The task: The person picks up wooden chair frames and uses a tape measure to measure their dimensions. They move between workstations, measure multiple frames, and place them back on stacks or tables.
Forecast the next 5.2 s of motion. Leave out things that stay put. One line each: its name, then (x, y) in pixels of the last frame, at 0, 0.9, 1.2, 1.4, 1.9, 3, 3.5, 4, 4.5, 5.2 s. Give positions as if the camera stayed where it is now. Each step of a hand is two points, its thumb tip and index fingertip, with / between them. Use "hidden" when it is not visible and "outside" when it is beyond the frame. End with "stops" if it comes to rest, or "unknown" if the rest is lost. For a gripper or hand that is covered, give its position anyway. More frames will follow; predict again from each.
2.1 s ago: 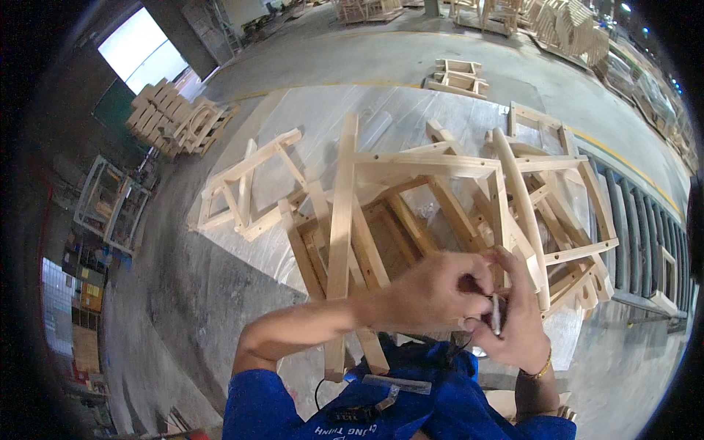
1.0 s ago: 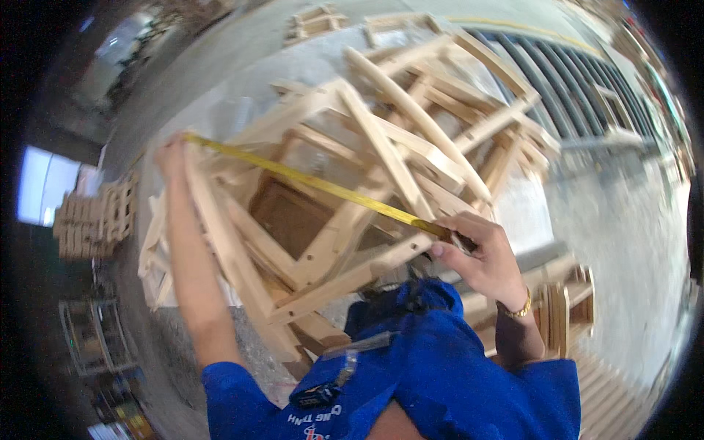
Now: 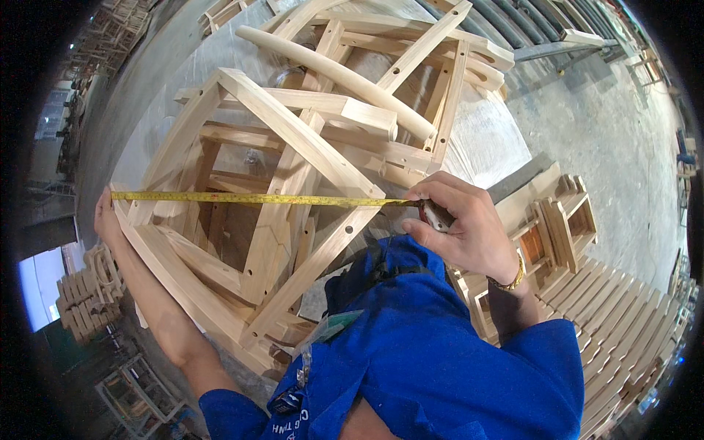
tape measure with yellow blade: (436, 214) (429, 215) (429, 217) (430, 215) (298, 112) (276, 160) (250, 82) (257, 96) (258, 101) (236, 44)
left hand: (107, 186)/(111, 187) (104, 189)/(109, 187) (103, 189)/(109, 188) (108, 188)/(111, 186) (134, 296)/(133, 281) (315, 396)/(320, 392) (317, 409)/(312, 402) (319, 417)/(322, 409) (323, 415)/(316, 410) (309, 398)/(313, 393)
right hand: (412, 226)/(415, 199) (410, 225)/(412, 200) (410, 229)/(414, 202) (411, 227)/(415, 201) (374, 88)/(346, 78) (232, 144)/(226, 135) (221, 63)/(222, 61) (223, 63)/(229, 55) (222, 65)/(226, 59) (235, 55)/(232, 50)

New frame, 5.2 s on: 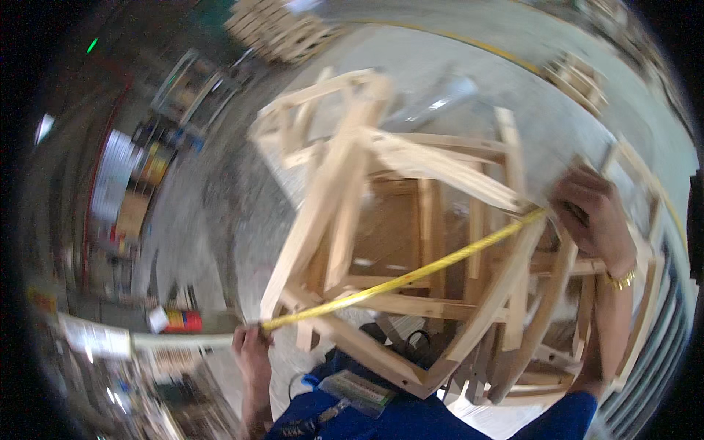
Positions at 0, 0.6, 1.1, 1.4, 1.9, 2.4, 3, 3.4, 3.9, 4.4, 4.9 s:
tape measure with yellow blade: (572, 209) (545, 229) (542, 233) (529, 240) (586, 251) (574, 340) (423, 438) outside outside outside hidden
left hand: (256, 328)/(261, 330) (265, 323)/(269, 324) (265, 320)/(270, 321) (262, 323)/(266, 323) outside unknown
right hand: (561, 210)/(566, 203) (579, 192)/(579, 192) (581, 194)/(581, 191) (576, 198)/(575, 196) (574, 258)/(569, 228) (558, 342)/(569, 310) outside/(454, 423) outside/(443, 437) outside/(470, 427) outside outside

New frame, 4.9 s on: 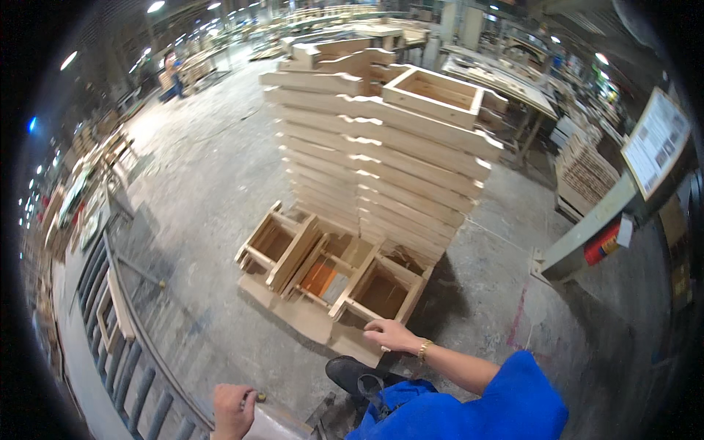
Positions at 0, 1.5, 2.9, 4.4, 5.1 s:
tape measure with yellow blade: hidden (514, 139) (468, 83) (466, 81) (521, 113)
left hand: (251, 397)/(247, 395) (505, 139)/(501, 132) (364, 92)/(363, 92) (368, 96)/(369, 95) (340, 107)/(342, 106)
right hand: (363, 336)/(364, 332) (512, 145)/(507, 138) (465, 88)/(465, 89) (463, 85)/(463, 86) (516, 102)/(513, 99)

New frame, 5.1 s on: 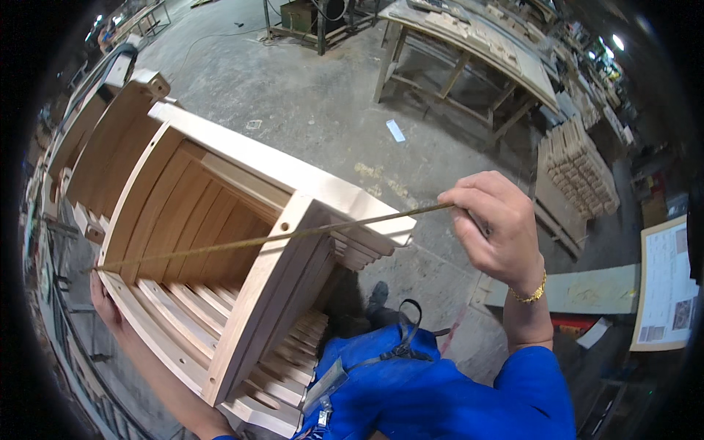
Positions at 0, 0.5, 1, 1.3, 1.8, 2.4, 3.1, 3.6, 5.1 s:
tape measure with yellow blade: (473, 218) (432, 238) (426, 240) (424, 240) (430, 241) (451, 143) (292, 19) (180, 44) (151, 68)
left hand: (96, 272)/(102, 255) (98, 272)/(104, 258) (97, 274)/(104, 262) (97, 273)/(104, 260) (99, 269)/(106, 258) (95, 369)/(94, 363) (206, 409)/(208, 404) (221, 422)/(221, 417) (224, 414)/(219, 407)
right hand: (461, 212)/(453, 199) (430, 219)/(438, 215) (431, 218)/(438, 216) (429, 219)/(436, 217) (433, 222)/(443, 218) (434, 120)/(430, 117) (280, 31)/(280, 32) (174, 64)/(176, 64) (159, 78)/(158, 81)

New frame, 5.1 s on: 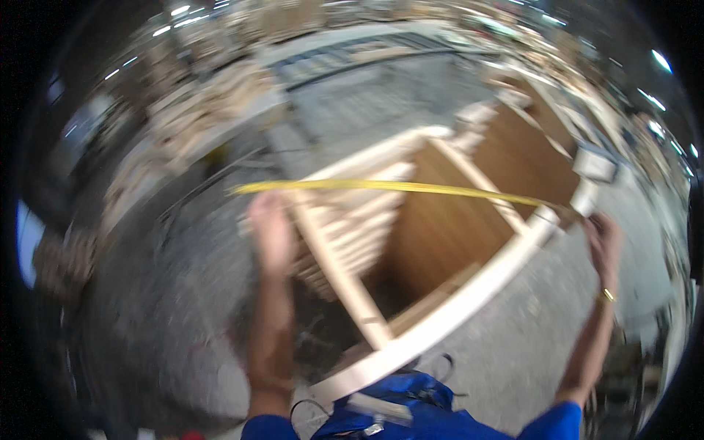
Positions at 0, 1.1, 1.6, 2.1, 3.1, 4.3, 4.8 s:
tape measure with yellow blade: (588, 222) (553, 220) (555, 217) (551, 217) (548, 218) (526, 326) (480, 347)
light wooden chair side frame: (407, 242) (407, 242) (407, 242) (407, 242) (407, 242) (411, 236) (399, 229)
left hand: (280, 193)/(288, 191) (252, 182)/(259, 185) (247, 182)/(255, 181) (248, 183)/(255, 180) (247, 181)/(254, 179) (423, 325)/(426, 296) (477, 293)/(457, 266)
right hand: (588, 222)/(586, 221) (554, 217)/(561, 223) (557, 219)/(563, 223) (556, 216)/(560, 221) (554, 218)/(560, 219) (518, 328)/(529, 305) (482, 340)/(478, 331)

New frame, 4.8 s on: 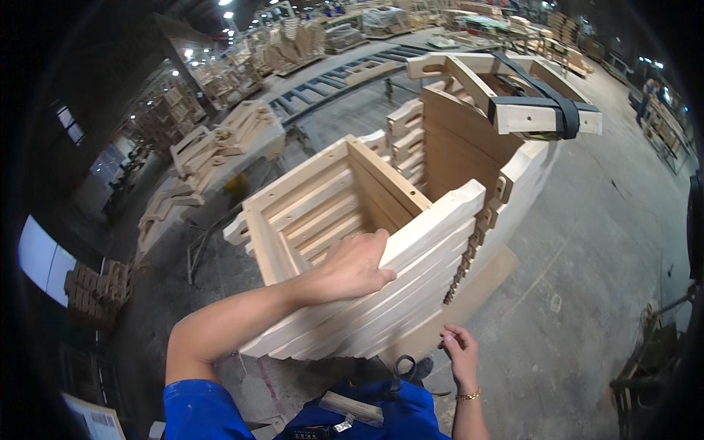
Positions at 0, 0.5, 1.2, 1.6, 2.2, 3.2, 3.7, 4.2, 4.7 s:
tape measure with yellow blade: (447, 343) (466, 378) (483, 436) outside (618, 351) hidden hidden hidden (558, 62)
light wooden chair side frame: (341, 225) (232, 212) (449, 343) (573, 331) (590, 313) (557, 175) (565, 140) (546, 100) (551, 60)
left hand: (392, 274)/(375, 250) (140, 315)/(148, 229) outside (569, 413)/(592, 386) (614, 309)/(608, 307) (578, 164)/(572, 169) (575, 126)/(571, 130) (555, 88)/(552, 91) (554, 51)/(552, 52)
right hand: (446, 336)/(445, 327) (471, 366)/(471, 356) (490, 430)/(490, 420) (576, 439)/(575, 429) (624, 340)/(619, 337) (613, 185)/(613, 191) (606, 184)/(607, 192) (584, 99)/(584, 103) (554, 61)/(558, 61)

